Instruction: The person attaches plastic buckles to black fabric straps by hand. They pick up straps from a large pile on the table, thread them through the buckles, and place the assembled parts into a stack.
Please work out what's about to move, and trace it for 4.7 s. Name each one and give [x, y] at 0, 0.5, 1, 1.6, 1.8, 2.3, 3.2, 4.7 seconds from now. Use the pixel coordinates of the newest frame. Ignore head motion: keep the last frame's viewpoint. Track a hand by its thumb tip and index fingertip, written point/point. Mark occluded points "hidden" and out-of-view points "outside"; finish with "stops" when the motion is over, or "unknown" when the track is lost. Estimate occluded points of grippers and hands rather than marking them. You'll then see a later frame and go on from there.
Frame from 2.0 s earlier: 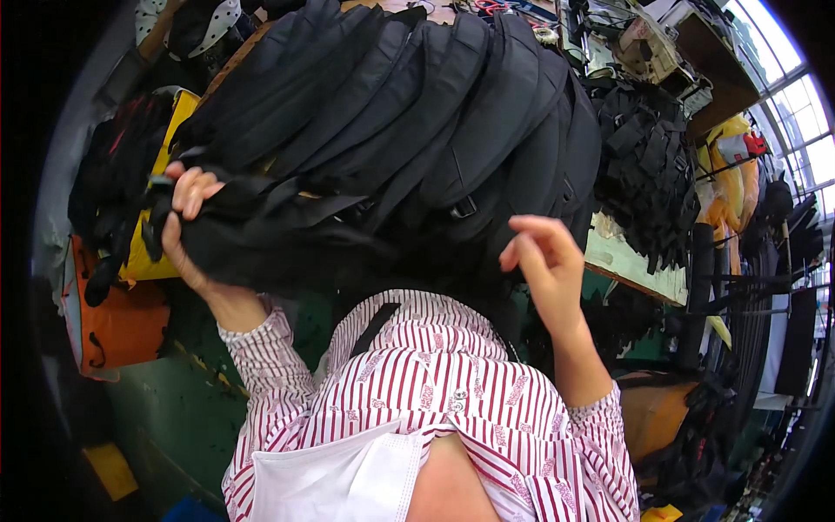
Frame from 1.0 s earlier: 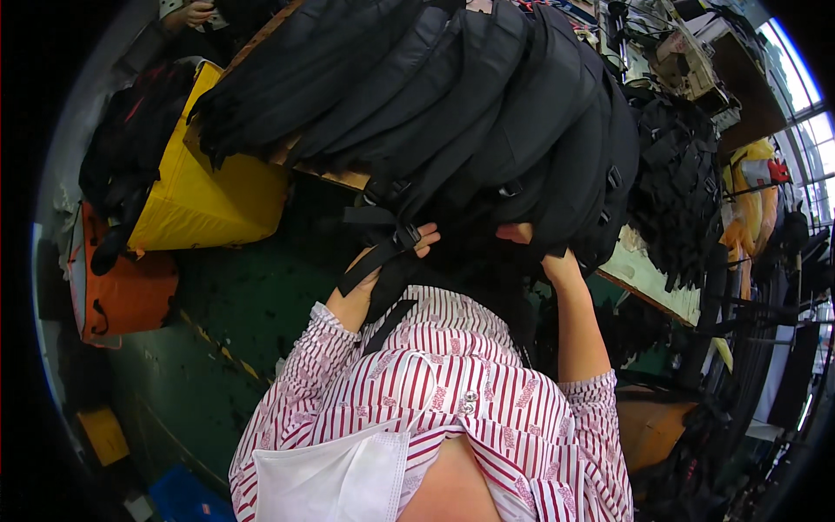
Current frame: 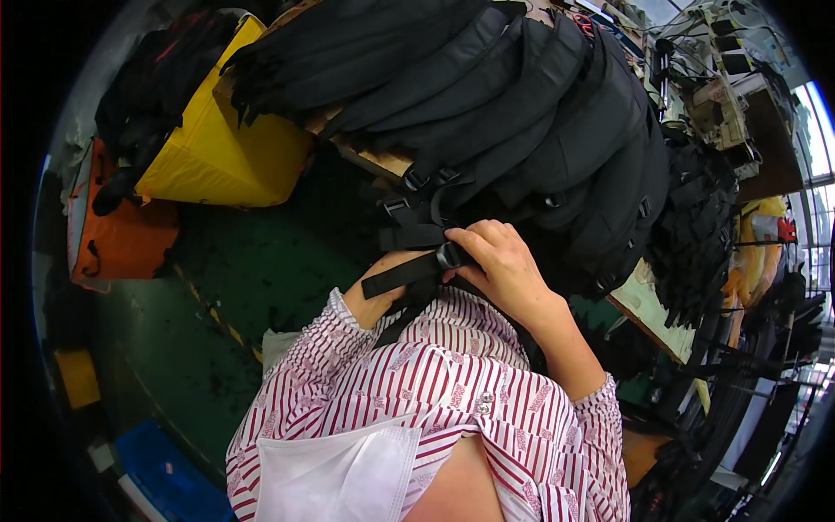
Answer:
bundle of black webbing straps: [411, 241] [385, 230] [309, 231] [372, 239] [378, 237] [363, 236] [367, 234] [378, 198]
black webbing strap with buckle: [424, 265] [477, 233] [530, 190] [417, 230] [418, 226] [408, 207] [418, 209] [428, 167]
left hand: [439, 249]/[451, 244] [408, 228]/[416, 218] [274, 190]/[271, 202] [405, 247]/[413, 255] [407, 236]/[415, 249] [399, 219]/[405, 228] [396, 219]/[394, 220] [407, 177]/[410, 180]
right hand: [457, 269]/[453, 227] [491, 250]/[505, 213] [539, 193]/[562, 160] [423, 251]/[413, 216] [430, 244]/[420, 210] [415, 200]/[421, 190] [460, 139]/[456, 132] [441, 142]/[443, 151]

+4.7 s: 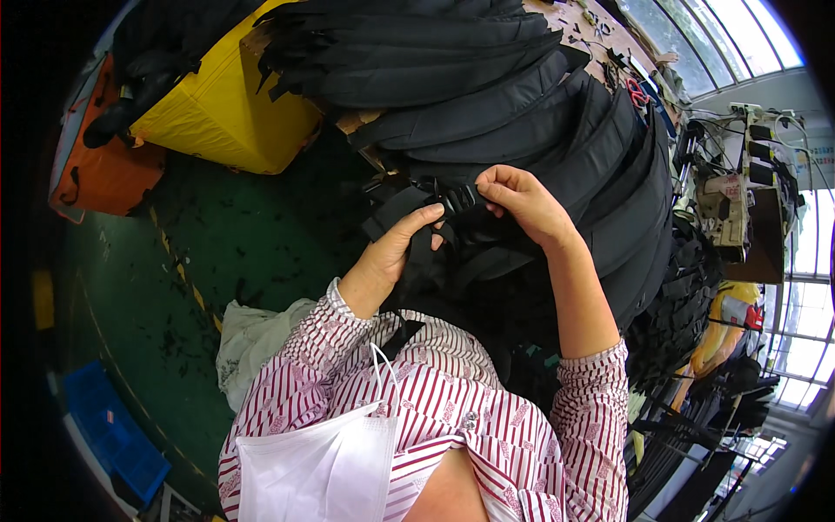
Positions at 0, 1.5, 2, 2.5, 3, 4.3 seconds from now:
bundle of black webbing straps: [402, 215] [415, 218] [422, 211] [427, 211] stops
black webbing strap with buckle: [459, 200] [463, 213] [481, 204] [486, 212] [487, 212] [492, 204]
black webbing strap with buckle: hidden hidden hidden hidden [439, 221] [456, 233]
left hand: [437, 204]/[437, 206] [450, 216]/[450, 210] [461, 206]/[456, 201] [464, 213]/[460, 206] [464, 221]/[466, 214] [474, 237]/[482, 230]
right hand: [479, 181]/[478, 189] [463, 187]/[470, 194] [505, 194]/[502, 189] [501, 209]/[503, 198] [500, 213]/[505, 203] [484, 188]/[487, 183]

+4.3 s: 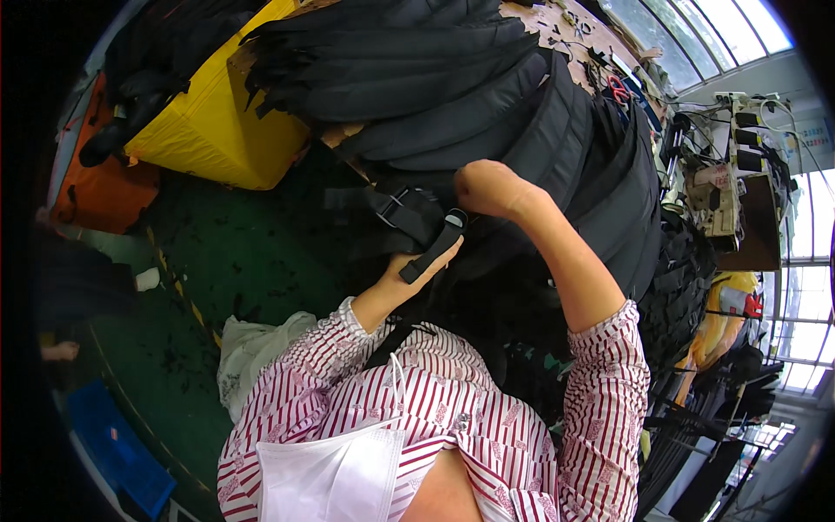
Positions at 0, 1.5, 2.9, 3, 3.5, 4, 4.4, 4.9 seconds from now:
bundle of black webbing straps: [411, 224] [364, 206] [395, 237] [392, 231] [390, 224] [390, 214] [406, 213] [406, 212]
black webbing strap with buckle: [471, 213] [455, 227] hidden hidden hidden hidden hidden hidden
black webbing strap with buckle: [437, 244] [394, 219] [441, 243] [443, 233] [439, 227] [439, 217] [453, 222] [455, 219]
left hand: [454, 246]/[462, 239] [410, 210]/[418, 192] [420, 244]/[429, 235] [421, 236]/[427, 227] [424, 226]/[429, 219] [420, 214]/[427, 215] [435, 218]/[443, 220] [435, 216]/[443, 217]
right hand: [464, 197]/[467, 191] [488, 149]/[496, 135] [474, 240]/[478, 228] [478, 243]/[480, 229] [451, 261]/[450, 245] [469, 210]/[467, 215] [467, 215]/[463, 220] [475, 205]/[468, 208]

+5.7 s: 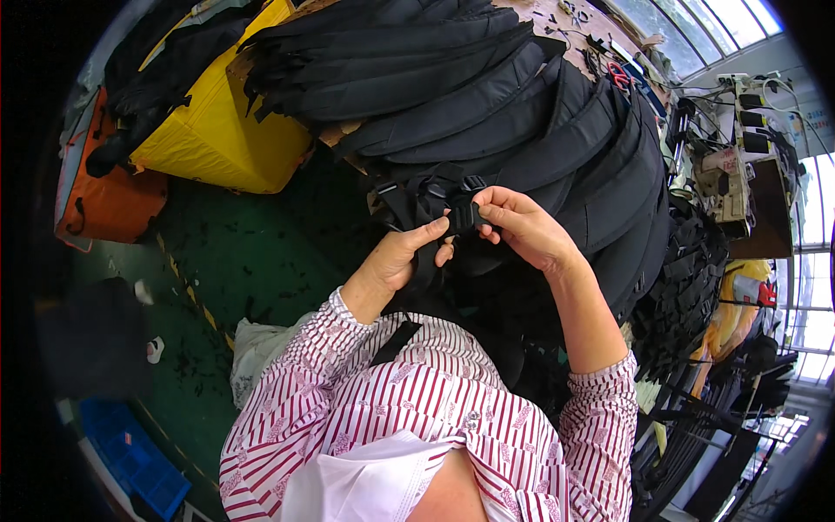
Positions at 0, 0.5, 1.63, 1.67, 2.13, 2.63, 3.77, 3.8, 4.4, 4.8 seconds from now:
bundle of black webbing straps: [415, 211] [417, 216] [434, 215] [435, 215] [434, 225] [433, 228] [401, 219] [405, 218] [419, 241] [405, 232]
black webbing strap with buckle: [463, 217] [467, 232] [486, 229] [487, 229] [485, 232] [484, 231] [502, 208] [502, 208] hidden hidden
left hand: [445, 215]/[455, 217] [450, 224]/[458, 224] [477, 224]/[476, 225] [477, 226]/[476, 226] [480, 238]/[476, 229] [477, 244]/[473, 232] [446, 230]/[449, 207] [448, 233]/[451, 210] [463, 265]/[461, 250] [430, 262]/[444, 224]
right hand: [480, 201]/[472, 207] [475, 217]/[476, 224] [507, 223]/[510, 213] [507, 225]/[511, 215] [502, 233]/[507, 224] [502, 224]/[493, 203] [527, 171]/[534, 170] [523, 181]/[529, 180] [461, 219]/[451, 192] [467, 236]/[482, 228]

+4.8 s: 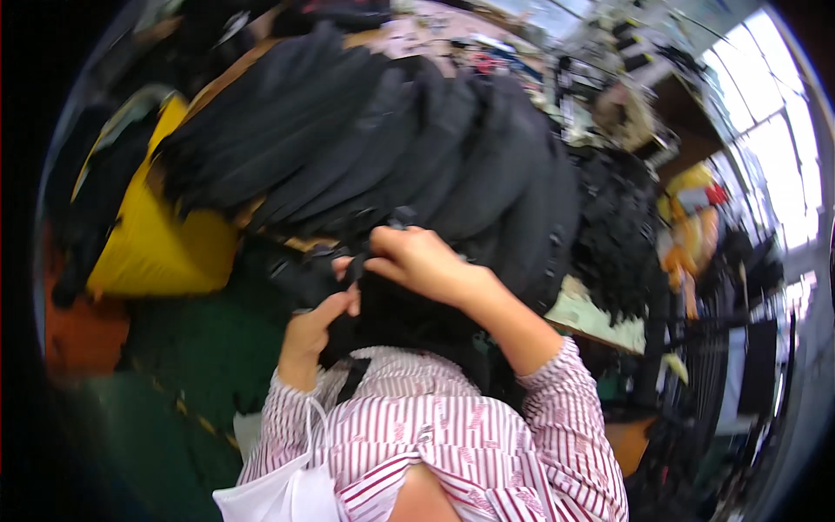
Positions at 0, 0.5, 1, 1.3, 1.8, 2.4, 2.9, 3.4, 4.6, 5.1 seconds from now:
bundle of black webbing straps: [317, 278] [304, 277] [319, 287] [365, 277] [354, 278] [358, 286] [344, 283] [349, 285] [346, 278] [344, 276]
black webbing strap with buckle: [356, 261] [347, 267] [374, 294] [421, 283] [409, 279] [380, 269] [364, 263] [369, 269] [393, 268] [388, 261]
left hand: [346, 295]/[349, 259] [332, 286]/[334, 263] [351, 291]/[348, 264] [406, 286]/[409, 257] [401, 290]/[401, 259] [382, 276]/[395, 282] [365, 277]/[371, 273] [372, 280]/[379, 278] [375, 273]/[375, 263] [370, 269]/[367, 259]
right hand: [373, 262]/[383, 249] [363, 291]/[366, 275] [391, 314]/[376, 275] [422, 300]/[416, 264] [393, 289]/[424, 271] [439, 256]/[445, 252] [477, 236]/[466, 215] [487, 240]/[480, 230] [424, 239]/[425, 227] [424, 257]/[423, 251]

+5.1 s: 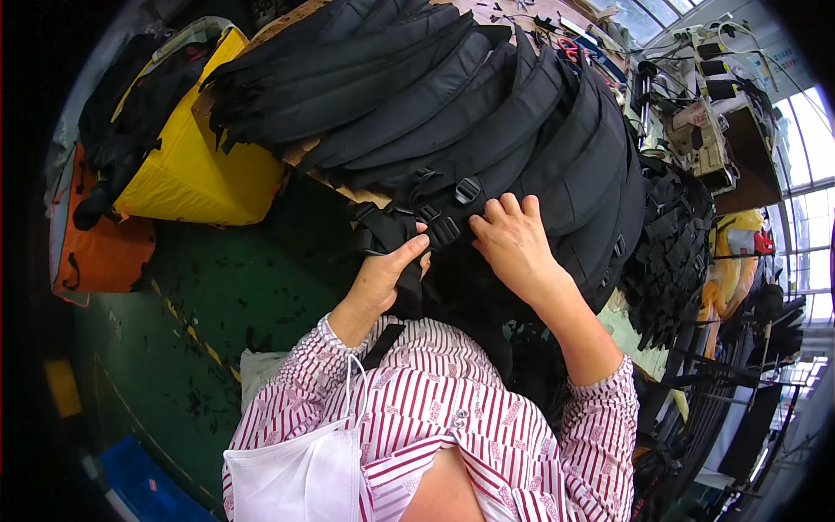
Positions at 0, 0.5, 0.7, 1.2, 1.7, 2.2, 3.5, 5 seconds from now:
bundle of black webbing straps: [394, 236] [399, 233] [403, 231] [414, 226] [417, 223] [418, 223] [427, 218] [432, 221]
black webbing strap with buckle: [444, 231] [453, 232] [457, 232] [469, 230] [471, 226] [474, 226] [483, 219] [487, 231]
left hand: [424, 235]/[422, 224] [432, 236]/[434, 224] [437, 235]/[438, 223] [448, 230]/[451, 221] [451, 229]/[452, 218] [451, 228]/[454, 218] [460, 222]/[467, 216] [465, 228]/[467, 222]
right hand: [482, 235]/[482, 228] [482, 210]/[490, 214] [484, 204]/[490, 213] [489, 199]/[491, 211] [495, 196]/[496, 209] [490, 203]/[490, 213] [503, 199]/[498, 206] [497, 211]/[498, 221]

